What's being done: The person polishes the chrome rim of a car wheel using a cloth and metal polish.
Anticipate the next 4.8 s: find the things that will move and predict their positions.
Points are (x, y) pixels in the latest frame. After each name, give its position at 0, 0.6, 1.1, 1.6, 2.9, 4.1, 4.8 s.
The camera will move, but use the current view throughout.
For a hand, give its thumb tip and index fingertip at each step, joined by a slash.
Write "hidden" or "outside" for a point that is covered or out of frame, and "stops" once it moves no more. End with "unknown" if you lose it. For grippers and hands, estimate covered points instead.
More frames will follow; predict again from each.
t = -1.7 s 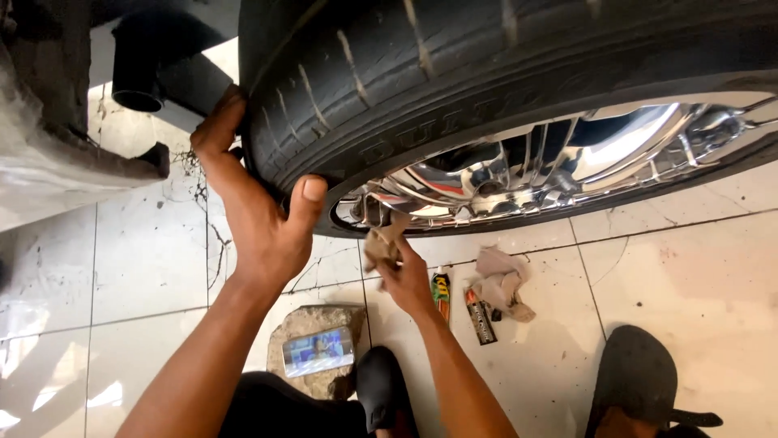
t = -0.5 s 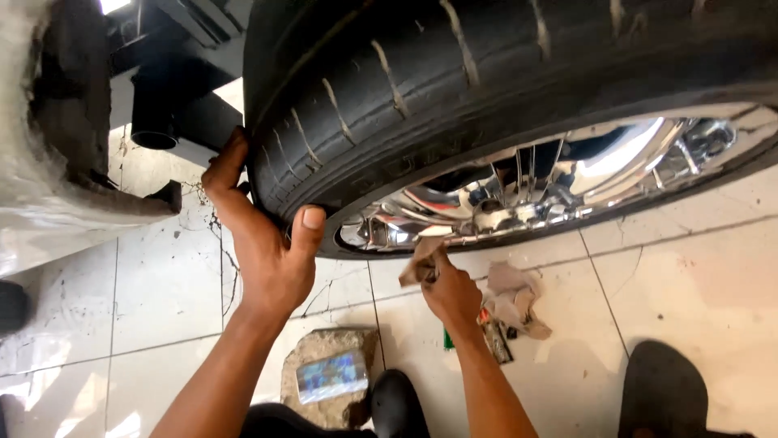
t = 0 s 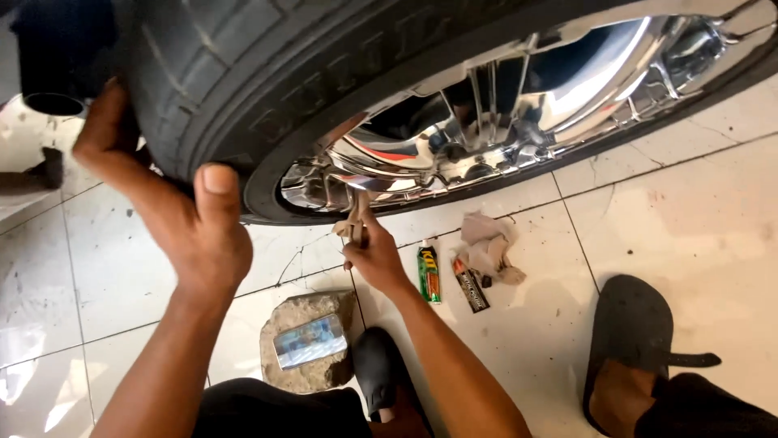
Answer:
small brown polishing cloth: (353, 223) (344, 219) (349, 220) (351, 224) (347, 222) (346, 225) (383, 211)
right hand: (347, 246)/(363, 192) (340, 236)/(345, 208) (342, 255)/(355, 208) (358, 198)/(351, 200) (359, 190)/(359, 198) (361, 199)/(364, 211) (386, 193)/(397, 193)

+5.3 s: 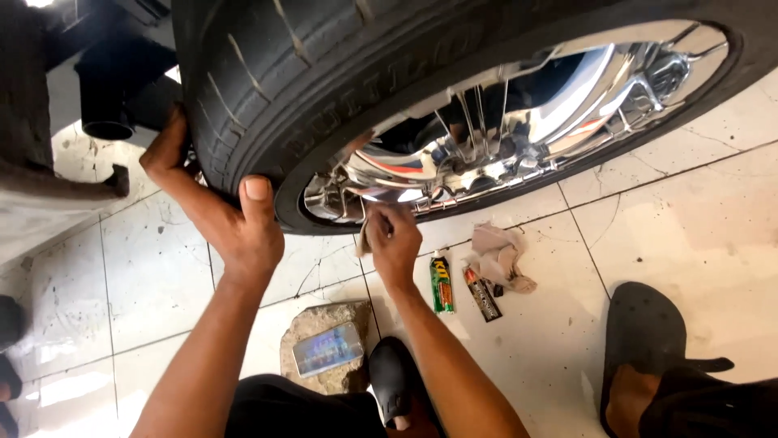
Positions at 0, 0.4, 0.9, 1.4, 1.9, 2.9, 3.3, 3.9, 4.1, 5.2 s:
small brown polishing cloth: (368, 231) (375, 224) (372, 221) (371, 224) (365, 223) (346, 210) (343, 211) (343, 221) (343, 211) (348, 234)
right hand: (372, 212)/(371, 207) (372, 218)/(370, 212) (370, 221)/(372, 212) (365, 235)/(367, 206) (362, 246)/(362, 208) (342, 238)/(350, 217) (340, 251)/(359, 193) (338, 257)/(355, 200) (335, 250)/(351, 195) (313, 263)/(361, 227)

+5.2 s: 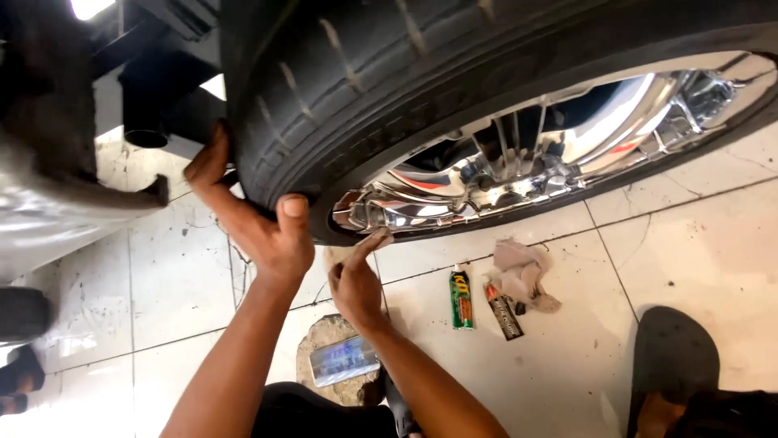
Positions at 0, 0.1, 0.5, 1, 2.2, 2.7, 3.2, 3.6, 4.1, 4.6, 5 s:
small brown polishing cloth: (371, 242) (365, 244) (400, 249) (377, 240) (410, 237) (417, 225) (406, 225) (400, 228) (368, 216) stops
right hand: (335, 270)/(385, 235) (344, 268)/(388, 236) (401, 248)/(397, 240) (371, 235)/(367, 237) (408, 235)/(400, 242) (416, 223)/(418, 226) (381, 249)/(399, 239) (389, 260)/(396, 233) (350, 257)/(353, 238) (360, 256)/(364, 228) (363, 257)/(359, 228)

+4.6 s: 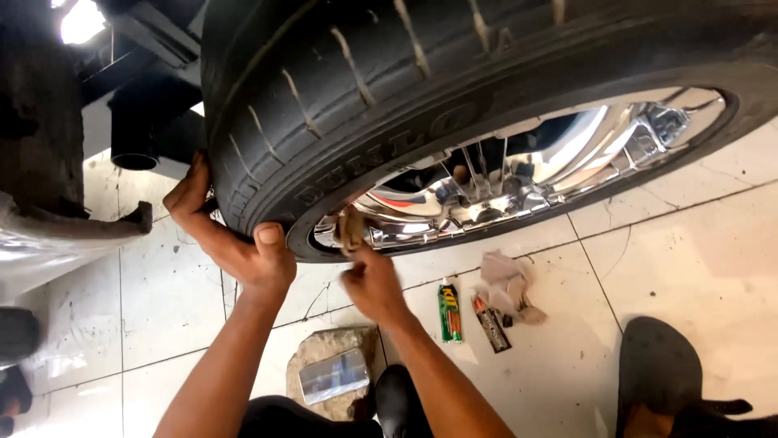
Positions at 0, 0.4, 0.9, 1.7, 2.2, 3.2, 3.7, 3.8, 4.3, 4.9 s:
small brown polishing cloth: (350, 231) (352, 233) (338, 233) (327, 224) (350, 241) (344, 233) (334, 225) (349, 237) (334, 226) (331, 228)
left hand: (272, 236)/(200, 168) (271, 234)/(199, 167) (271, 242)/(203, 174) (257, 240)/(204, 192) (259, 247)/(196, 192) (270, 243)/(203, 173) (266, 239)/(200, 175) (267, 243)/(200, 173) (268, 242)/(202, 181) (270, 242)/(208, 182)
right hand: (344, 275)/(348, 247) (347, 276)/(344, 247) (324, 266)/(332, 262) (335, 252)/(329, 231) (343, 269)/(350, 218) (335, 272)/(350, 216) (333, 283)/(340, 225) (349, 279)/(346, 223) (312, 269)/(339, 215) (322, 272)/(332, 226)

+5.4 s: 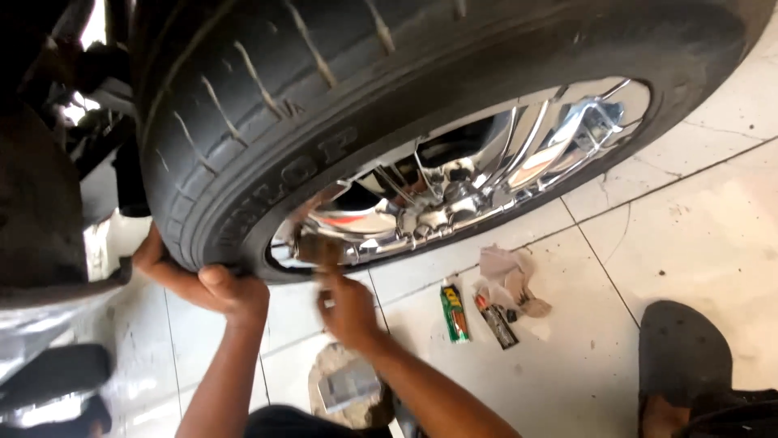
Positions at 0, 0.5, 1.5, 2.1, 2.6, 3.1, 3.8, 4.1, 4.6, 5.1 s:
small brown polishing cloth: (319, 252) (325, 256) (326, 258) (320, 255) (339, 261) (345, 265) (371, 264) (318, 261) (316, 266) (305, 267)
right hand: (321, 295)/(328, 244) (333, 285)/(338, 234) (312, 304)/(323, 240) (317, 294)/(328, 247) (332, 272)/(341, 242) (339, 280)/(340, 252) (357, 276)/(357, 254) (297, 292)/(320, 236) (305, 301)/(325, 252) (285, 288)/(294, 275)

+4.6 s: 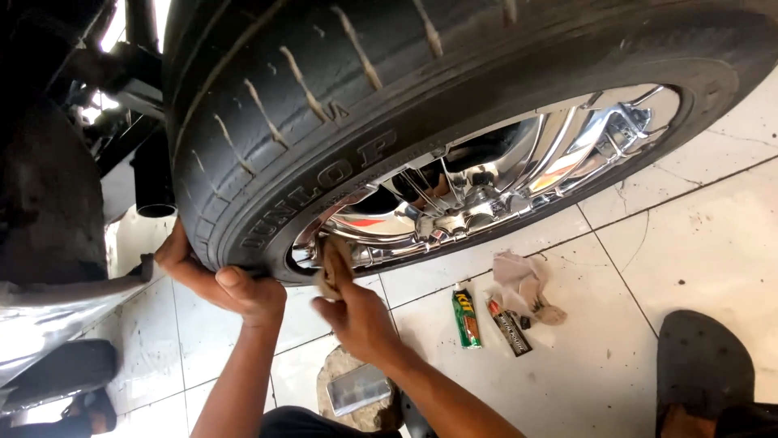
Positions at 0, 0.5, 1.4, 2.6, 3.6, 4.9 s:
small brown polishing cloth: (332, 265) (322, 266) (341, 263) (325, 265) (329, 262) (406, 259)
right hand: (320, 300)/(341, 251) (302, 287)/(310, 273) (326, 292)/(341, 240) (311, 294)/(318, 259) (317, 309)/(322, 281) (409, 273)/(411, 242)

